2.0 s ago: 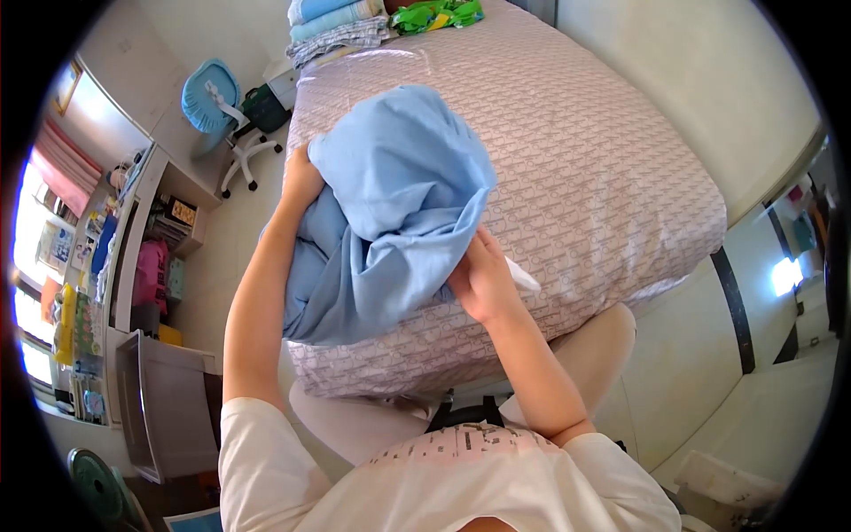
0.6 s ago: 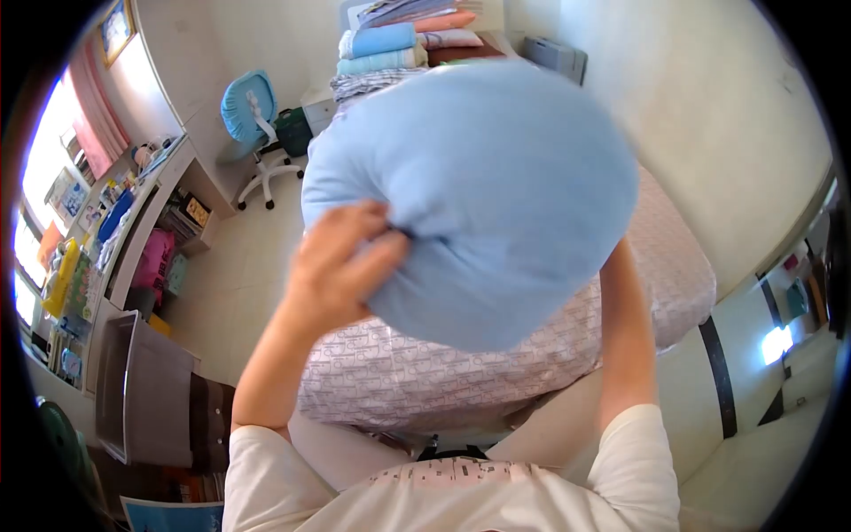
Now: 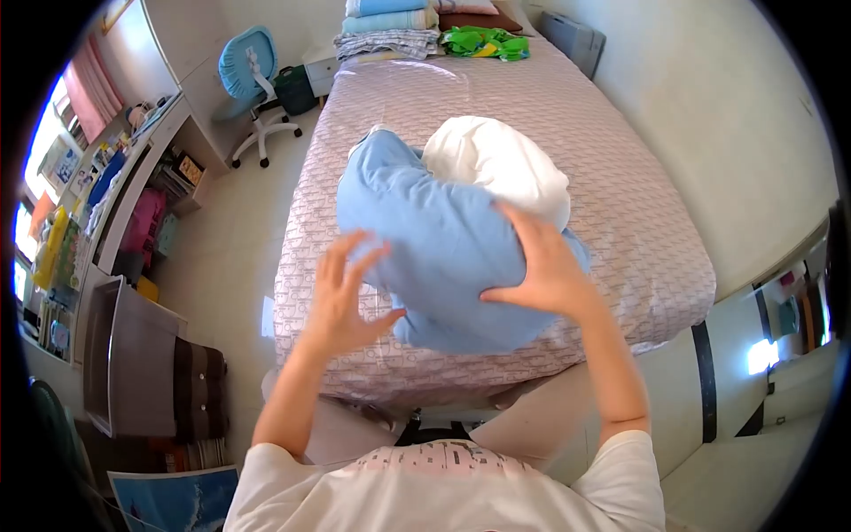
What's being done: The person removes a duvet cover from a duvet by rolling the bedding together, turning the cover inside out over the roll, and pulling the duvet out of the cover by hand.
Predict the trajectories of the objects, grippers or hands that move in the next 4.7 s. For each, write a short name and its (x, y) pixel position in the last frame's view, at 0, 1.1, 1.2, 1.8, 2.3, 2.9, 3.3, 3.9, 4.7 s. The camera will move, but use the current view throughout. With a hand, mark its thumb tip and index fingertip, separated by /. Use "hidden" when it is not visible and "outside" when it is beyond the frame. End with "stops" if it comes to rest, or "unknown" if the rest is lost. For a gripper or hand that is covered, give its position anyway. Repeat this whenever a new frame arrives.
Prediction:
light blue duvet cover: (452, 259) (401, 343) (407, 339) (468, 323) (525, 355) (487, 369) (527, 354) (501, 327) (452, 302)
white duvet: (499, 166) (440, 221) (442, 214) hidden hidden hidden hidden hidden hidden
left hand: (395, 309)/(391, 247) (303, 323)/(291, 304) (305, 353)/(311, 337) (407, 255)/(428, 175) (471, 293)/(468, 277) (483, 266)/(489, 248) (470, 327)/(475, 309) (474, 302)/(478, 281) (402, 254)/(404, 229)
right hand: (486, 287)/(503, 205) (381, 275)/(374, 280) (385, 274)/(376, 281) unknown

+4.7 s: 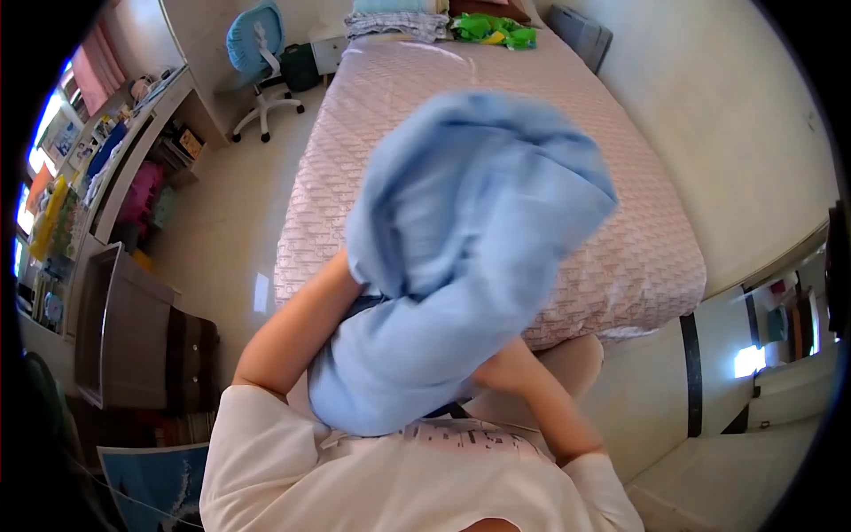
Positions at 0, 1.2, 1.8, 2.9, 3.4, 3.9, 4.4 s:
light blue duvet cover: (459, 259) (362, 235) (395, 203) (427, 205) (435, 189) (454, 194) (472, 185)
left hand: (414, 211)/(416, 190) (316, 356)/(303, 306) (465, 298)/(457, 250) (516, 287)/(533, 247) (398, 250)/(413, 197) (455, 296)/(444, 256) (370, 191)/(366, 171)
right hand: (441, 371)/(452, 292) (466, 282)/(460, 256) (536, 190)/(555, 153) (516, 271)/(539, 225) (575, 180)/(572, 158) (582, 279)/(592, 264) (610, 232)/(620, 222)

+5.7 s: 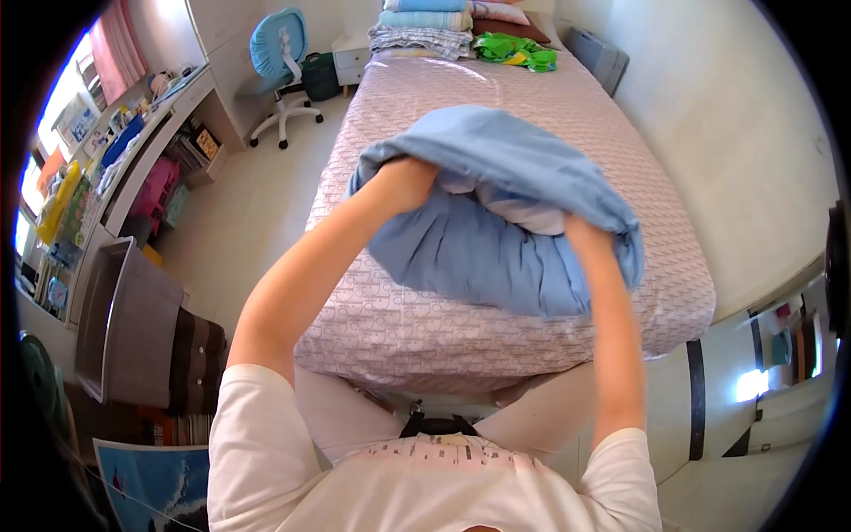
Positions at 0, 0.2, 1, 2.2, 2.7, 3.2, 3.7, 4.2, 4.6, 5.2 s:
light blue duvet cover: (499, 233) (491, 208) (476, 252) (452, 257) (492, 240) (485, 304) (479, 289) (474, 295) (470, 309) (459, 320)
white duvet: (512, 206) hidden hidden hidden (539, 251) (529, 299) (474, 248) (442, 249) (438, 254) (437, 263)
left hand: (434, 174)/(444, 157) (418, 206)/(432, 187) (413, 257)/(419, 236) (402, 342)/(440, 323) (404, 288)/(431, 257) (434, 299)/(493, 244) (433, 196)/(435, 181) (418, 213)/(425, 218) (403, 221)/(392, 229) (378, 264)/(366, 215)
right hand: (563, 194)/(568, 177) (493, 269)/(491, 246) (460, 348)/(484, 320) (489, 358)/(506, 284) (570, 310)/(555, 279) (551, 350)/(540, 333) (557, 321)/(538, 300) (448, 272)/(442, 180) (429, 259)/(409, 251) (451, 247)/(453, 232)

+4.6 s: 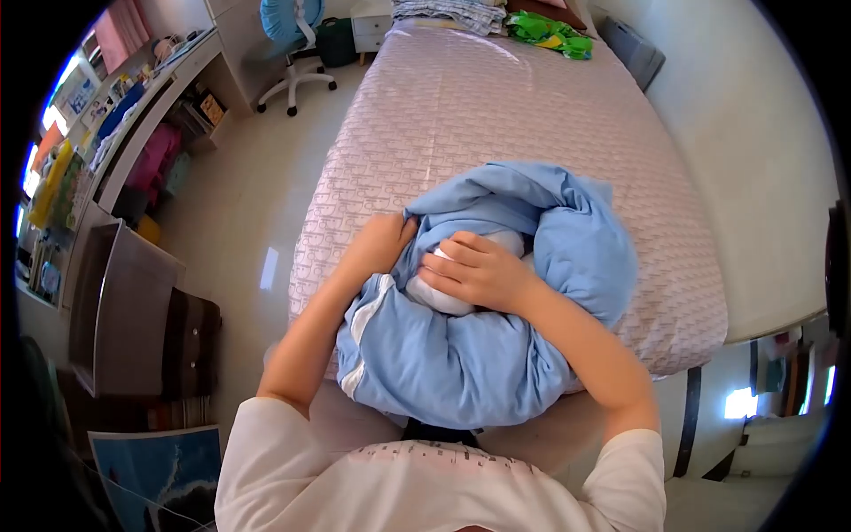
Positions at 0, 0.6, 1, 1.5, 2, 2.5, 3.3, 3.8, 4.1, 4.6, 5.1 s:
light blue duvet cover: (485, 332) (476, 361) (471, 377) (493, 357) (507, 350) (518, 382) (557, 382) (511, 370) (505, 383) (519, 389) (525, 386)
white duvet: (459, 277) (460, 296) (527, 243) (475, 204) (462, 185) (461, 239) (488, 207) (471, 214) (478, 215) (483, 248) (503, 258)
left hand: (418, 225)/(403, 230) (385, 281)/(374, 218) (392, 251)/(405, 246) (384, 235)/(391, 230) (507, 256)/(571, 227) (501, 173)/(486, 131) (557, 104)/(551, 89) (545, 259)/(549, 193) (541, 265)/(552, 189) (558, 214)/(568, 194) (627, 278)/(647, 242)
right hand: (447, 280)/(424, 271) (478, 278)/(483, 262) (640, 266)/(641, 256) (580, 267)/(619, 209) (568, 246)/(599, 217) (589, 317)/(575, 291) (628, 295)/(607, 244) (544, 257)/(562, 236) (558, 257)/(551, 231) (583, 297)/(575, 290) (589, 297)/(573, 290)

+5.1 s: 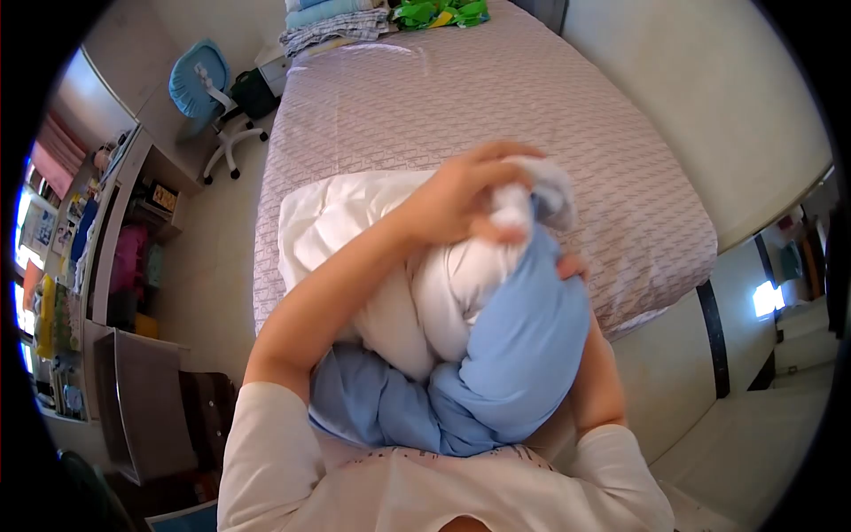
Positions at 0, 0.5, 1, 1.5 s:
light blue duvet cover: (485, 372) (467, 376) (427, 408) (416, 421)
white duvet: (406, 259) (424, 245) (424, 245) (430, 249)
left hand: (519, 239)/(531, 190) (390, 404)/(406, 329) (313, 363)/(301, 354) (330, 361)/(310, 333)
right hand: (524, 263)/(507, 261) (548, 342)/(532, 306) (536, 295)/(553, 305) (511, 241)/(565, 202)

